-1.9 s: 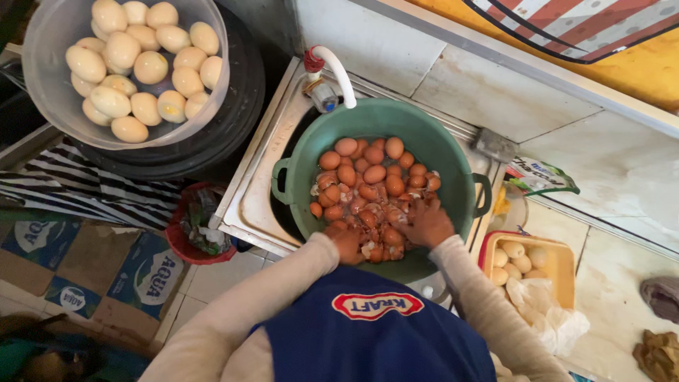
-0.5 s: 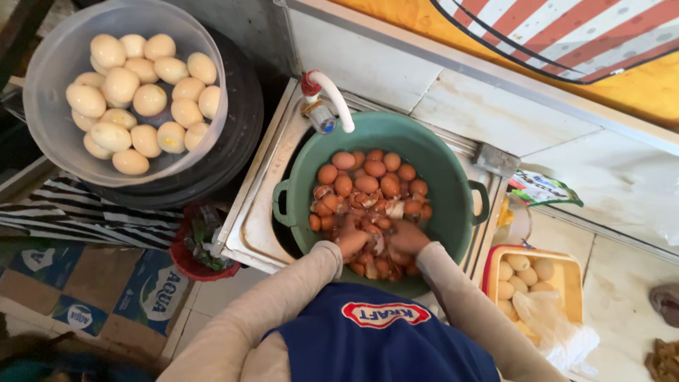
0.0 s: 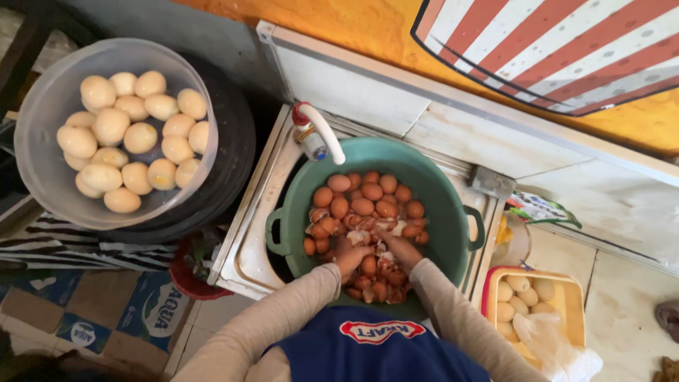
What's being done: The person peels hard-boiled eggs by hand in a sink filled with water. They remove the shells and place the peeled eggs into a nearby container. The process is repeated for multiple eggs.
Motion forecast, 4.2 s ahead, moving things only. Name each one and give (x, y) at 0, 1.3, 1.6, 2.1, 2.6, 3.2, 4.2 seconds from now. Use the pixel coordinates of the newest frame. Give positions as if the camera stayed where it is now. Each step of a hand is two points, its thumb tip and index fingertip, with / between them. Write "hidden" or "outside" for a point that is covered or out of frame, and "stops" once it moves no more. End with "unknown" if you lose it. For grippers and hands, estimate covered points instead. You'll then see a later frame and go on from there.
hard-boiled egg: hidden hidden (495, 227) (512, 195) (508, 196) (511, 187) (371, 296)
left hand: (372, 249)/(371, 237) (348, 274)/(371, 245) (342, 260)/(363, 237) (360, 227)/(364, 198) (363, 280)/(369, 266) (360, 278)/(365, 265) (385, 310)/(382, 272)
right hand: (381, 229)/(373, 232) (416, 305)/(408, 283) (482, 231)/(497, 219) (507, 198)/(522, 181) (503, 201)/(506, 181) (511, 205)/(506, 180) (385, 299)/(382, 284)

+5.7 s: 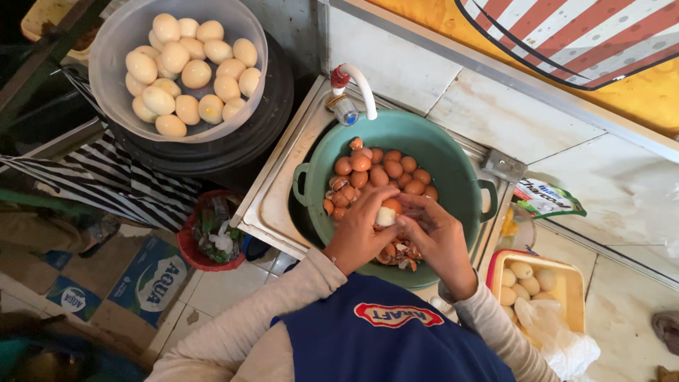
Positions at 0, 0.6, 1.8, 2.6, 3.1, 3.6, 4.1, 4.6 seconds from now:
hard-boiled egg: (388, 212) (401, 219) (378, 209) (379, 214) (376, 207) (385, 232) (527, 279) (534, 282)
left hand: (404, 222)/(396, 189) (411, 235)/(411, 202) (385, 228)/(392, 194) (383, 225)/(385, 204) (368, 208)/(371, 194) (379, 223)/(379, 212) (355, 165)/(358, 157) (349, 186)/(347, 165)
right hand: (402, 219)/(403, 198) (419, 222)/(420, 206) (400, 223)/(404, 204) (393, 224)/(398, 209) (406, 218)/(410, 202) (375, 240)/(382, 211) (517, 271)/(530, 268) (533, 279)/(542, 275)

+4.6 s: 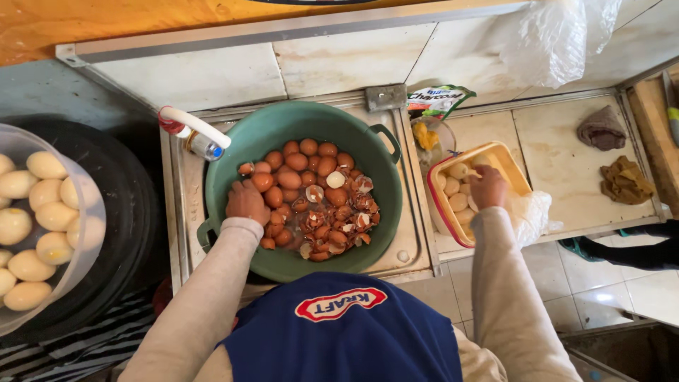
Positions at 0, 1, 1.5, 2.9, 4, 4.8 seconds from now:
hard-boiled egg: (474, 175) (418, 194) (348, 210) (61, 227) (40, 230) (40, 230)
crumpled white plastic bag: (529, 218) (529, 218) (513, 198) (530, 177) stops
left hand: (265, 205)/(250, 188) (362, 193)/(376, 191) (336, 192)/(361, 195) (60, 239)/(18, 233) (265, 259)/(262, 250) (273, 224)/(258, 202)
right hand: (472, 173)/(477, 165) (418, 207)/(430, 182) (501, 212)/(524, 188) (447, 185)/(433, 181) (313, 249)/(298, 243) (310, 201)/(321, 192)

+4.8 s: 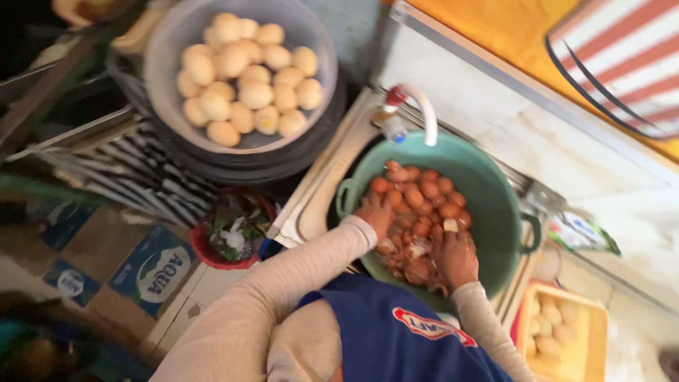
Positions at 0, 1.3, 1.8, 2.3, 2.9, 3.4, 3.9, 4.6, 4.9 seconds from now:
hard-boiled egg: hidden hidden (599, 185) (585, 199) (570, 201) (579, 199) (430, 244) (412, 246) (415, 248)
left hand: (382, 222)/(385, 197) (395, 245)/(391, 236) (396, 241)/(394, 235) (396, 241)/(393, 237) (394, 241)/(391, 237) (392, 242)/(390, 237) (434, 233)/(440, 226) (420, 251)/(421, 240) (424, 254)/(423, 244)
right hand: (436, 231)/(448, 231) (422, 210)/(421, 188) (586, 184)/(609, 175) (575, 202)/(588, 193) (563, 208)/(583, 191) (571, 197)/(593, 188) (430, 250)/(440, 229) (428, 258)/(428, 243) (431, 260)/(431, 245)

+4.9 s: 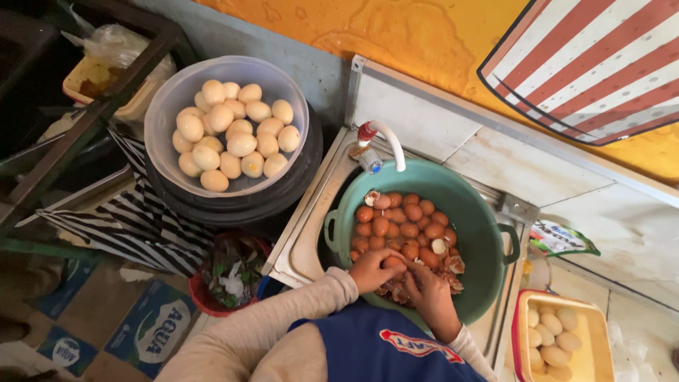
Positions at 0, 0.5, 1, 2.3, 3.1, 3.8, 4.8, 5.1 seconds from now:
hard-boiled egg: (394, 264) (395, 267) (395, 265) (395, 266) (393, 262) (410, 245) (411, 253) (409, 247)
left hand: (402, 269)/(402, 260) (403, 268)/(404, 261) (404, 267)/(400, 261) (404, 266)/(401, 259) (402, 269)/(400, 255) (412, 255)/(417, 232) (414, 260)/(417, 241) (412, 255)/(412, 237)
right hand: (408, 274)/(407, 259) (412, 273)/(410, 262) (410, 269)/(410, 261) (411, 267)/(412, 262) (409, 267)/(407, 259) (433, 257)/(428, 247) (430, 255)/(428, 250) (427, 257)/(421, 248)

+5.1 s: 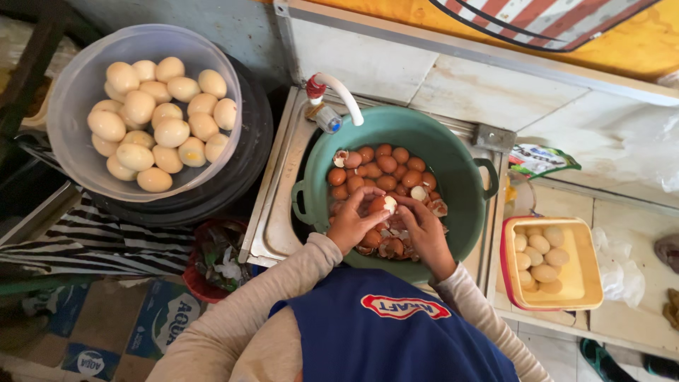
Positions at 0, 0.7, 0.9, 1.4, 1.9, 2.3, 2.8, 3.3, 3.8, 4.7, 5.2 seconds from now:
hard-boiled egg: (383, 206) (391, 214) (379, 210) (381, 213) (370, 213) (370, 216) (370, 214) (373, 214) (369, 208) (389, 214) (366, 219)
left hand: (387, 214)/(383, 195) (390, 221)/(394, 200) (389, 222)/(385, 200) (388, 223)/(386, 205) (387, 221)/(385, 205) (386, 226)/(380, 207) (382, 221)/(382, 202) (384, 225)/(377, 205) (355, 196)/(366, 195) (377, 204)/(376, 192) (354, 199)/(368, 202)
right hand: (403, 212)/(396, 204) (405, 215)/(404, 204) (404, 215)/(401, 205) (396, 215)/(395, 206) (399, 207)/(398, 202) (381, 220)/(382, 205) (398, 208)/(398, 201) (385, 218)/(386, 204) (405, 210)/(409, 196) (385, 226)/(390, 201) (374, 227)/(373, 201)

